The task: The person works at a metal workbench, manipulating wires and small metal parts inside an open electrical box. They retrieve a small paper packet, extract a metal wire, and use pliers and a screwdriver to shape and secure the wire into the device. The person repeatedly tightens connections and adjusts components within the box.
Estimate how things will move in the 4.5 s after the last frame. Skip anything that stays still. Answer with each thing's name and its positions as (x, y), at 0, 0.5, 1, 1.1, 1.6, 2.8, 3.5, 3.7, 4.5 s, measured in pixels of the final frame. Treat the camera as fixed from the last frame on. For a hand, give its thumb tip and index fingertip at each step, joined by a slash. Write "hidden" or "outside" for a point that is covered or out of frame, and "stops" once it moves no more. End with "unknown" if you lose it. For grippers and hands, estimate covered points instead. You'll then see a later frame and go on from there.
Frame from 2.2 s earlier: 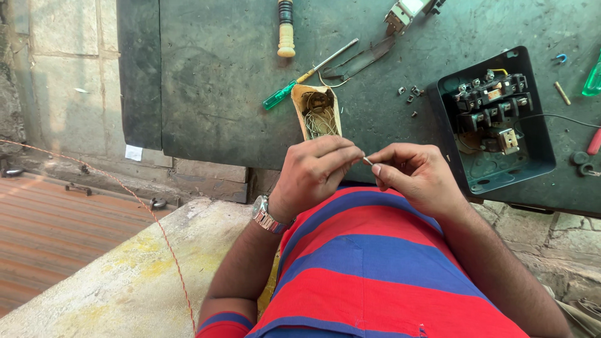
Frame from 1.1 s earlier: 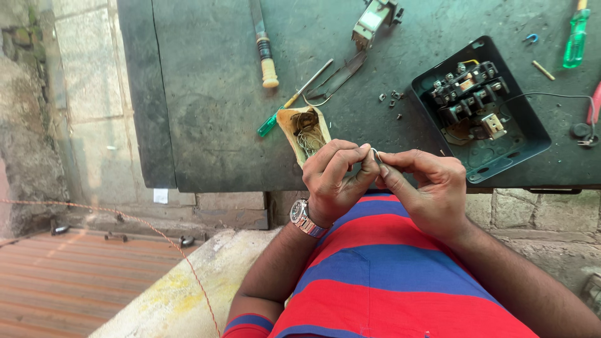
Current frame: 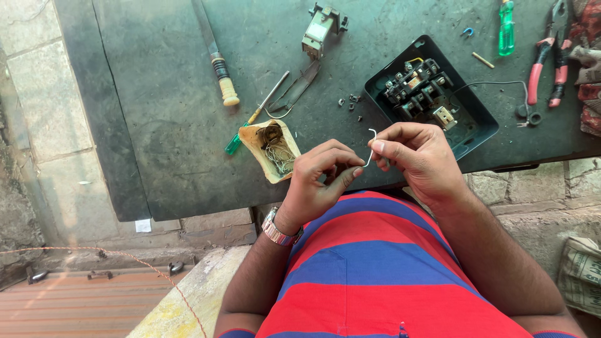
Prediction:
short white wire: (372, 150) (371, 152) (423, 98) (422, 98) (429, 89) (438, 185) (493, 162) (494, 164) (543, 183)
red and black handled pliers: (552, 52) (552, 52) (552, 52) (552, 52) (552, 52) (552, 52) (549, 46) (570, 49) (519, 191)
left hand: (359, 171)/(358, 164) (365, 171)/(367, 168) (357, 160)/(358, 140) (359, 162)/(360, 139) (361, 167)/(362, 140) (429, 185)/(427, 189) (484, 155)/(483, 162) (487, 157)/(485, 166) (537, 176)/(533, 179)
right hand: (377, 146)/(373, 147) (377, 150)/(373, 151) (436, 89)/(433, 93) (437, 87)/(435, 92) (442, 78)/(444, 87) (455, 184)/(448, 182) (521, 71)/(558, 42) (565, 63)/(580, 38) (488, 197)/(486, 192)

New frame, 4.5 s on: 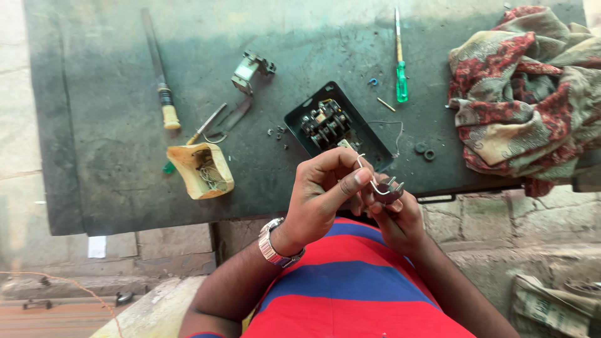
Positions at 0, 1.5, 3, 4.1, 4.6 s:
short white wire: (369, 177) (371, 169) (364, 156) (377, 179) (340, 168)
red and black handled pliers: (389, 195) (390, 172) (385, 168) (374, 163) (378, 166)
left hand: (362, 171)/(366, 176) (365, 181)/(360, 171) (358, 171)/(356, 154) (358, 187)/(372, 171) (337, 175)/(347, 170)
right hand: (370, 201)/(369, 198) (371, 176)/(374, 156) (368, 179)/(372, 156) (366, 174)/(369, 151) (370, 173)/(377, 153)

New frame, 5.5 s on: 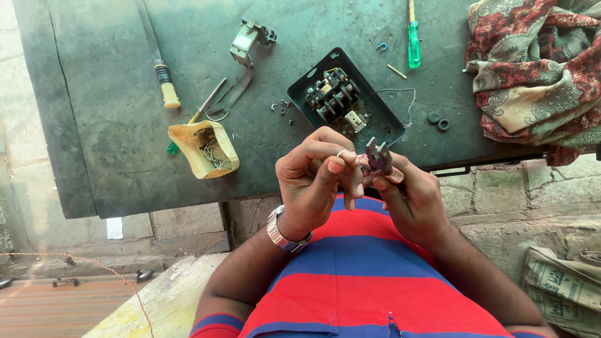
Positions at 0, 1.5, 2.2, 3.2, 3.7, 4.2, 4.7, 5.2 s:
short white wire: (342, 153) (349, 148) (357, 177) (407, 206) (372, 200) (335, 194) (355, 183) (356, 178)
red and black handled pliers: (381, 166) (379, 160) (544, 134) (393, 181) (392, 178) (557, 140) (383, 181) (381, 176)
left hand: (332, 164)/(350, 157) (343, 155)/(353, 158) (340, 169)/(349, 178) (400, 213)/(398, 204) (393, 204)/(396, 200) (329, 196)/(337, 196) (335, 192)/(347, 193) (347, 189)/(358, 184)
right hand: (375, 176)/(371, 152) (379, 162)/(390, 150) (497, 156)/(491, 145) (390, 191)/(390, 156) (389, 184)/(397, 156) (526, 152)/(520, 124) (380, 191)/(378, 156) (374, 185)/(380, 149)

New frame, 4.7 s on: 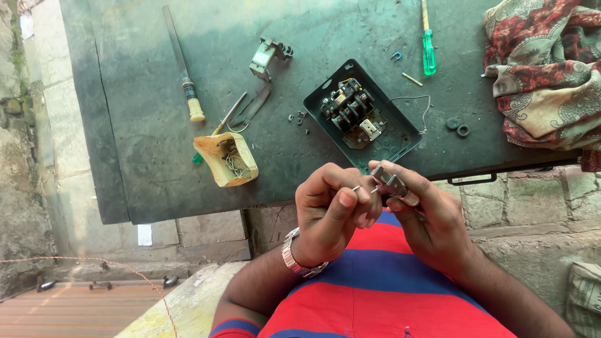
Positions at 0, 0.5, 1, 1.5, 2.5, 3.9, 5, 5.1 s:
short white wire: (362, 189) (365, 184) (363, 179) (334, 192) (412, 219) (392, 185) (385, 160) (384, 159)
red and black handled pliers: (395, 188) (392, 183) (387, 178) (571, 141) (399, 195) (406, 172) (402, 158) (400, 159)
left hand: (343, 196)/(356, 199) (355, 194)/(367, 190) (356, 189)/(365, 187) (323, 203)/(335, 205) (401, 225)/(405, 214) (395, 208)/(404, 194) (369, 179)/(380, 164) (371, 178)/(381, 163)
right hand: (392, 198)/(390, 164) (386, 192)/(390, 157) (392, 185)/(395, 155) (498, 166)/(497, 147) (395, 207)/(392, 169) (411, 179)/(407, 161) (396, 171)/(402, 149) (395, 172)/(399, 149)

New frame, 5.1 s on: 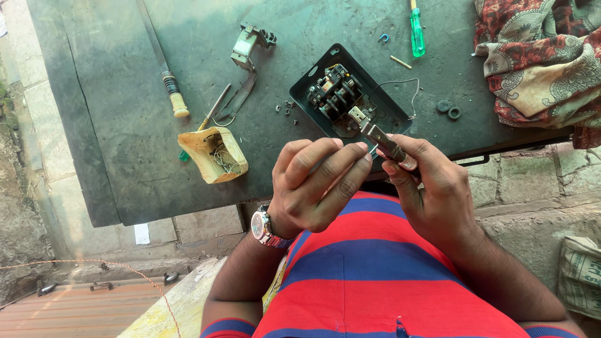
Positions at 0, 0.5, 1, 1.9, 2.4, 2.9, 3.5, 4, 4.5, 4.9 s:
short white wire: (373, 150) (373, 150) (375, 163) (375, 142) (392, 169) (369, 160) (353, 183) (357, 187) (342, 178) (366, 181)
red and black handled pliers: (391, 148) (393, 148) (391, 142) (395, 136) (394, 138) (398, 153) (550, 72) (527, 112) (560, 49) (497, 77)
left hand: (361, 170)/(370, 154) (361, 159)/(362, 150) (374, 169)/(362, 155) (373, 151)/(366, 142) (378, 176)/(387, 160) (359, 165)/(354, 168) (327, 182)/(330, 184) (325, 176)/(336, 179) (314, 170)/(318, 175) (338, 176)/(342, 180)
right hand: (385, 162)/(389, 138) (386, 156)/(395, 133) (387, 150)/(395, 130) (388, 145)/(399, 119) (389, 147)/(397, 121) (392, 151)/(408, 117) (582, 138)/(543, 153) (571, 122)/(538, 95) (600, 49)/(579, 35) (508, 67)/(518, 51)

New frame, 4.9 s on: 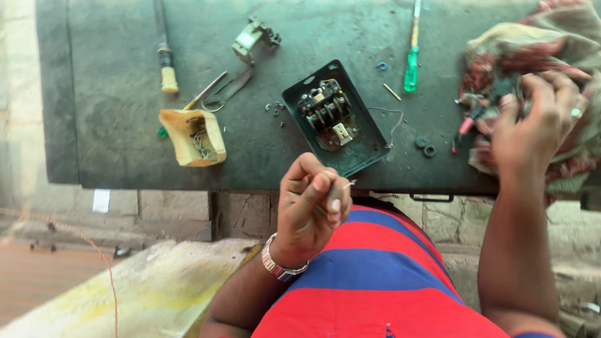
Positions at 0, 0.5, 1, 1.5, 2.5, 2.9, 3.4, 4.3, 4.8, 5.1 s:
short white wire: (346, 185) (374, 187) (380, 177) (378, 170) (399, 145) (401, 151) (384, 142) (389, 145) (408, 193) (334, 150)
red and black handled pliers: (488, 108) (495, 89) (495, 89) (495, 89) (495, 89) (495, 89) (468, 86) outside (426, 133) (369, 150)
left hand: (319, 175)/(323, 180) (347, 182)/(356, 182) (390, 205)/(386, 199) (350, 151)/(358, 156) (397, 153)/(400, 142) (391, 159)/(398, 157) (378, 149)/(386, 146) (385, 154)/(385, 155) (399, 199)/(393, 197) (326, 159)/(330, 154)
right hand: (500, 101)/(511, 87) (385, 192)/(379, 177) (385, 175)/(382, 174) (438, 132)/(435, 136) (407, 141)/(416, 134) (412, 144)/(416, 141) (474, 105)/(492, 96) outside (420, 151)/(422, 131) (394, 157)/(372, 127)

